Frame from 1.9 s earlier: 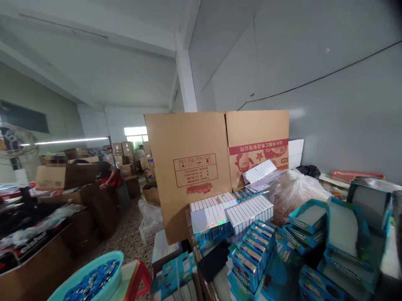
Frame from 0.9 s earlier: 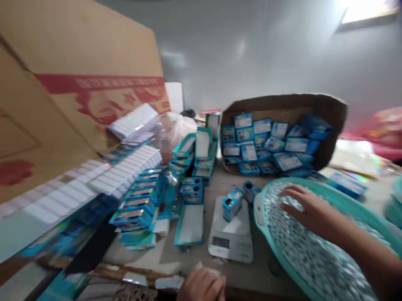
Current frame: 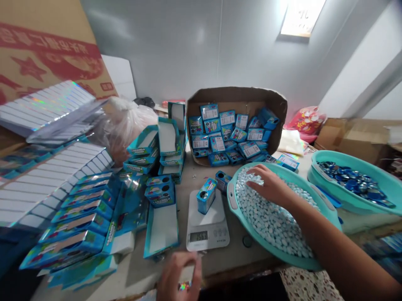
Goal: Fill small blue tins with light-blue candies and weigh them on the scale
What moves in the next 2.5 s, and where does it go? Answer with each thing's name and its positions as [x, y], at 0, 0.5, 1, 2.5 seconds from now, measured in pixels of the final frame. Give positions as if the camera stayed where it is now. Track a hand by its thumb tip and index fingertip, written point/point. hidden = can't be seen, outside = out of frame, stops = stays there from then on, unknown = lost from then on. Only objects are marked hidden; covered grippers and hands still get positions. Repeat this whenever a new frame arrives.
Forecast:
small blue tin: [207, 195] [228, 172] [241, 170] [204, 191]
left hand: [196, 257]/[196, 247] [227, 179]/[231, 166] [237, 177]/[238, 163] [201, 193]/[194, 175]
right hand: [247, 182]/[245, 177] [263, 159]/[252, 171] [260, 166]/[257, 175] [228, 190]/[221, 195]

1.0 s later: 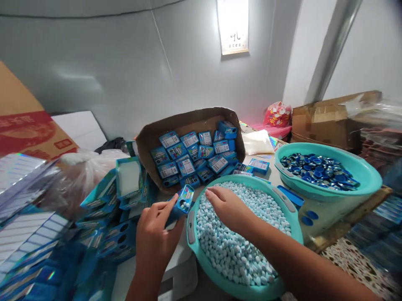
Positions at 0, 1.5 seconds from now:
small blue tin: [182, 203] [159, 235]
left hand: [181, 212]/[179, 196] [153, 239]/[150, 218]
right hand: [203, 191]/[204, 202] [180, 226]/[176, 234]

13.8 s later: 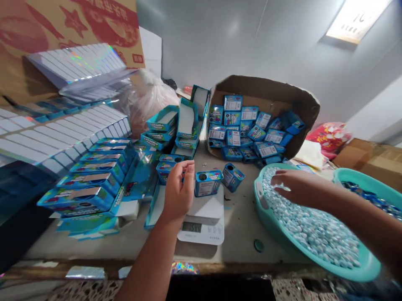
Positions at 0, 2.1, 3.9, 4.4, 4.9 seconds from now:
small blue tin: [208, 182] [161, 179] [168, 179] stops
left hand: [192, 166]/[195, 163] [165, 160]/[160, 172] unknown
right hand: [279, 188]/[276, 191] [257, 196]/[260, 198] unknown

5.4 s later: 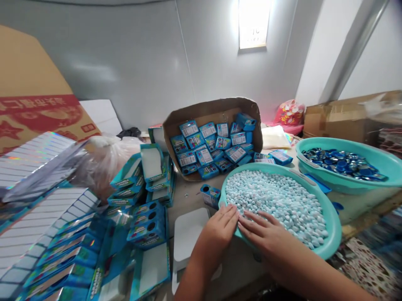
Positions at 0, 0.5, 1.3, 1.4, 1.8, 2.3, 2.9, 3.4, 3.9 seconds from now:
small blue tin: [211, 196] [211, 196] [234, 167] [238, 167] [245, 172] [249, 174] [245, 170] [244, 169] [251, 172]
left hand: [232, 224]/[241, 213] [210, 198]/[216, 180] [245, 165]/[229, 161] [250, 167]/[237, 161] [250, 178]/[245, 169] [248, 182]/[247, 172] [248, 178]/[238, 165] [247, 175]/[237, 163] [254, 180]/[247, 166]
right hand: [266, 253]/[233, 225] [234, 222]/[227, 207] [266, 216]/[247, 187] [265, 216]/[248, 188] [261, 213]/[243, 187] [258, 211]/[243, 190] [252, 176]/[249, 187] unknown

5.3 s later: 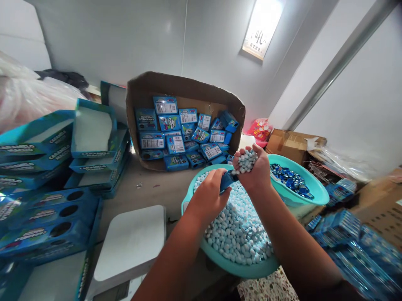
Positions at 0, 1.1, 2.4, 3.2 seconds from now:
right hand: [252, 146]/[250, 148] [251, 145]/[249, 150] [247, 144]/[245, 155] [249, 145]/[251, 161]

